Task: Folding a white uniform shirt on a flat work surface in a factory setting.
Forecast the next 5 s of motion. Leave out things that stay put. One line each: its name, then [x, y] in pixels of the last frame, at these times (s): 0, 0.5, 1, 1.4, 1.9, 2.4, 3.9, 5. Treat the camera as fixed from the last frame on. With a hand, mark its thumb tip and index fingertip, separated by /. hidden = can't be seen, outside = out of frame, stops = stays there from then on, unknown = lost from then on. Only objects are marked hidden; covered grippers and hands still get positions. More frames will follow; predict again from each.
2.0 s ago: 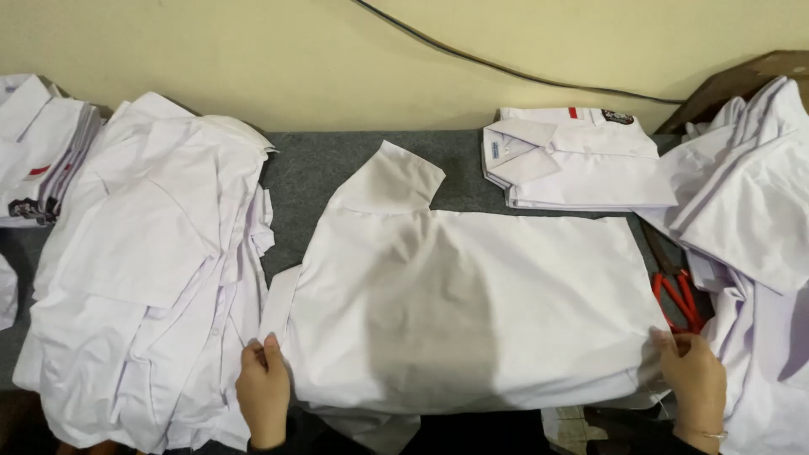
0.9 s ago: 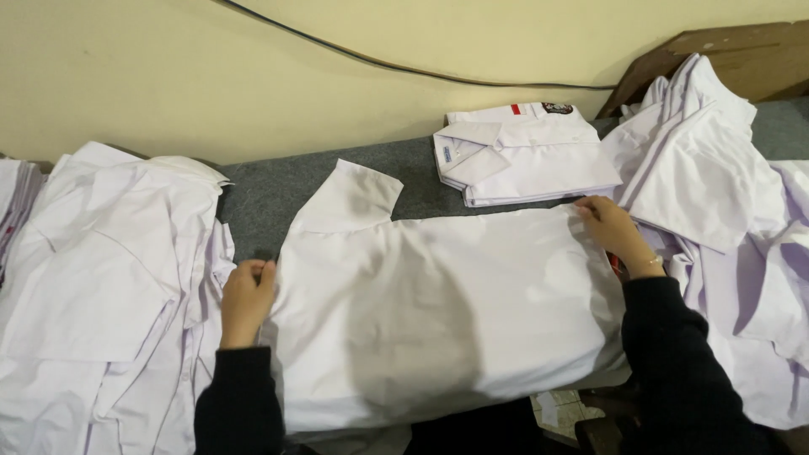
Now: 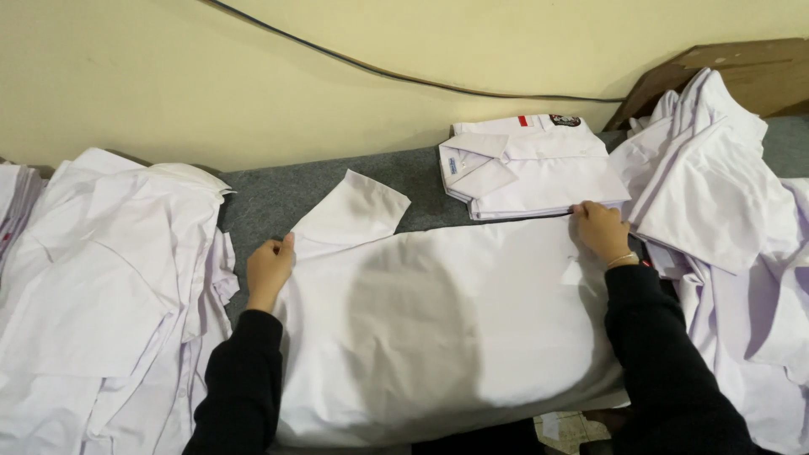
left hand: [289, 233]/[285, 250] [293, 238]/[280, 249] [394, 231]/[404, 231] [405, 236]/[389, 222] [419, 272]/[411, 251] [417, 275]/[409, 247] [294, 229]/[288, 236] [295, 227]/[291, 237]
right hand: [574, 205]/[580, 208] [567, 207]/[589, 212] [502, 257]/[506, 235] [508, 262]/[506, 238] [506, 262]/[507, 234] [546, 237]/[559, 215] [549, 234]/[570, 217] [391, 188]/[400, 176]

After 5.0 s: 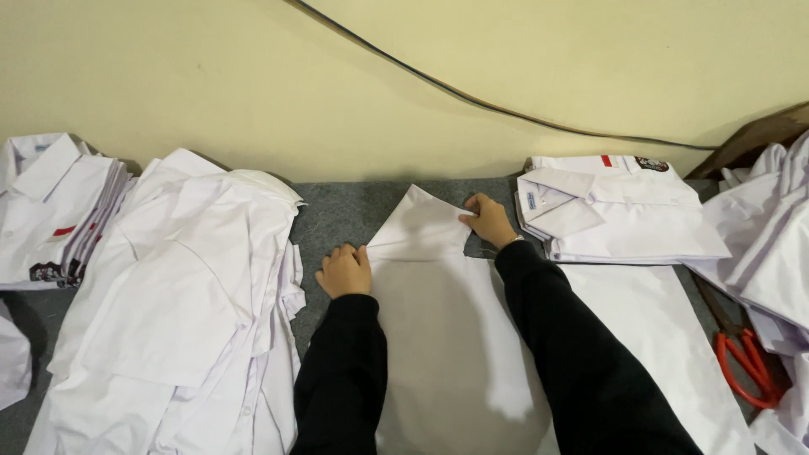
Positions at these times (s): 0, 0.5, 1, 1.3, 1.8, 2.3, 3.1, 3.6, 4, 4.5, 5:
white short-sleeved uniform shirt: [503, 367] [505, 368] [504, 367] [502, 368] [502, 371] [498, 369] [482, 363] [485, 361] [484, 362] [484, 363] [494, 368]
left hand: [362, 248]/[355, 258] [363, 249]/[355, 260] [364, 248]/[356, 259] [365, 249]/[356, 260] [364, 249]/[356, 261] [365, 248]/[356, 258] [367, 248]/[358, 245] [392, 256]/[391, 239] [391, 259]/[387, 234] stops
right hand: [459, 217]/[469, 206] [463, 204]/[480, 193] [457, 240]/[469, 235] [462, 233]/[478, 220] [455, 244]/[476, 224] [438, 225]/[439, 197] [407, 228]/[405, 203] [392, 238]/[383, 217] [396, 227]/[397, 199] [397, 212]/[404, 189] [442, 225]/[450, 198]

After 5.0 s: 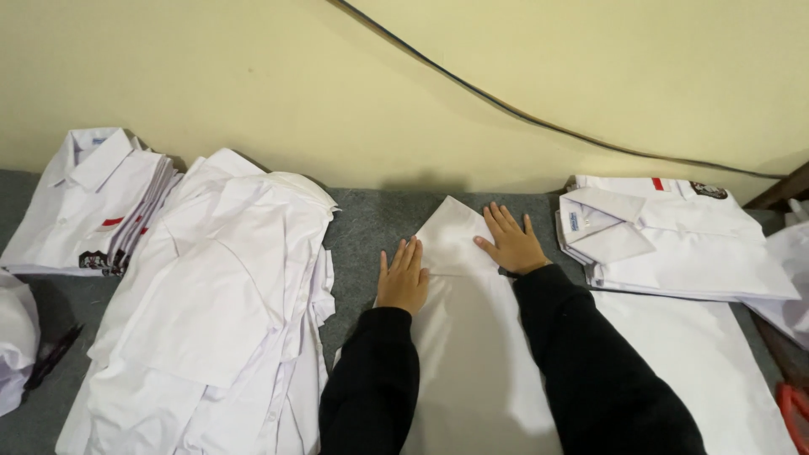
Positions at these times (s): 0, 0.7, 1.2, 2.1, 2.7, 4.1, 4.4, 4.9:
white short-sleeved uniform shirt: [521, 392] [528, 415] [538, 425] [533, 423] [536, 410] stops
left hand: [425, 271]/[419, 242] [343, 420]/[344, 407] [356, 436]/[337, 447] outside [365, 341]/[357, 345] [369, 327]/[360, 335] [356, 325]/[352, 329] [406, 344]/[396, 311]
right hand: [475, 238]/[484, 211] [425, 302]/[421, 275] [416, 327]/[399, 301] [404, 318]/[384, 287] [404, 316]/[389, 286] [398, 308]/[390, 283] [399, 310]/[389, 285] [401, 307]/[395, 278]

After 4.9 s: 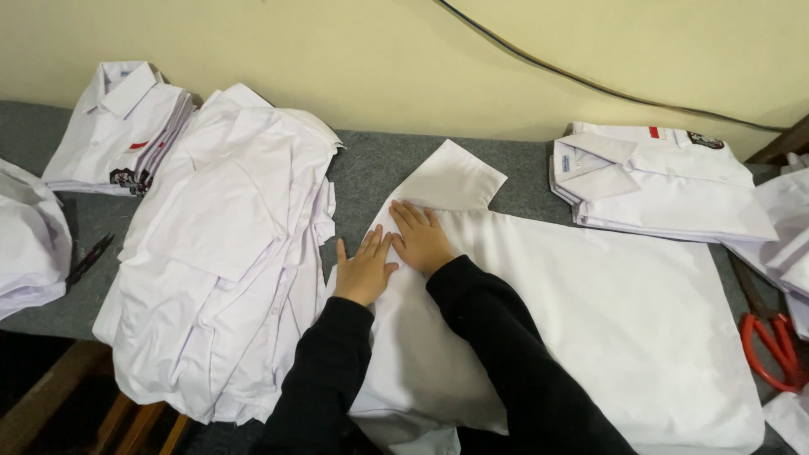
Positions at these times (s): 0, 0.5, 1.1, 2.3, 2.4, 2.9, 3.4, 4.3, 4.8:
left hand: [396, 263]/[389, 236] [397, 268]/[392, 237] [442, 250]/[431, 221] unknown
right hand: [394, 235]/[390, 210] [439, 230]/[435, 195] [486, 247]/[491, 220] [690, 249]/[700, 248] [693, 245]/[701, 248] [701, 234]/[701, 240] [690, 237]/[699, 245] [558, 312]/[574, 276] [652, 313]/[696, 297]

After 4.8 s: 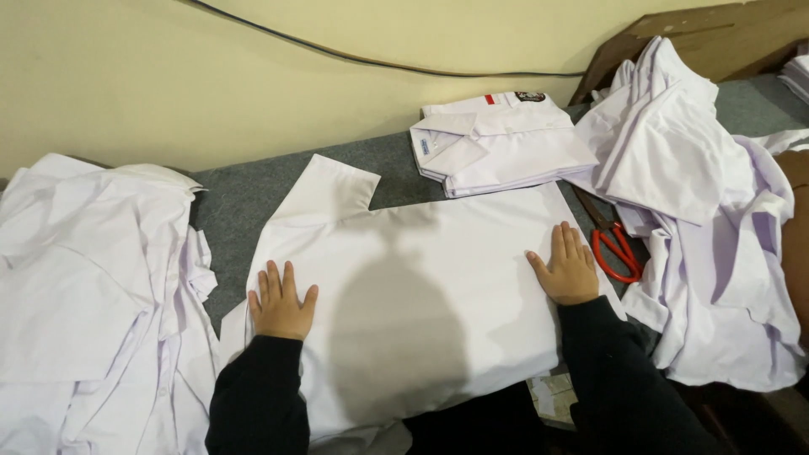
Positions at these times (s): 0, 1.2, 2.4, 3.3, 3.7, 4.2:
left hand: [315, 287]/[287, 266] [328, 339]/[318, 307] [247, 381]/[236, 388] [247, 247]/[240, 253] [276, 224]/[267, 230] [273, 202]/[276, 213]
right hand: [527, 255]/[556, 229] [528, 256]/[555, 231] [534, 257]/[560, 230] [559, 206]/[572, 196] [552, 195]/[563, 196] [566, 173]/[568, 179]

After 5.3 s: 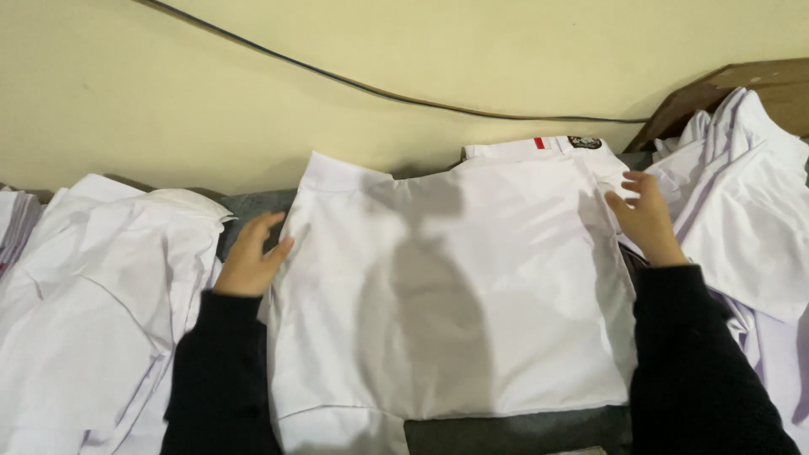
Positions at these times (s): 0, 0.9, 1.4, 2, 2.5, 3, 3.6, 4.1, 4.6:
white short-sleeved uniform shirt: [445, 291] [448, 301] [445, 300] [443, 307] [437, 310] [440, 313] [429, 312] stops
left hand: [288, 240]/[280, 215] [276, 400]/[266, 415] [267, 408]/[262, 418] [267, 422]/[260, 434] [266, 428]/[260, 442] [252, 430]/[246, 434] [265, 409]/[263, 418] [260, 411]/[266, 427] [263, 413]/[263, 429]
right hand: [610, 193]/[627, 178] [673, 388]/[677, 403] [667, 393]/[674, 403] [673, 401]/[687, 401] [662, 407]/[675, 403] [684, 407]/[708, 402] [348, 257]/[347, 252] [306, 201]/[289, 211] [297, 205]/[298, 204]

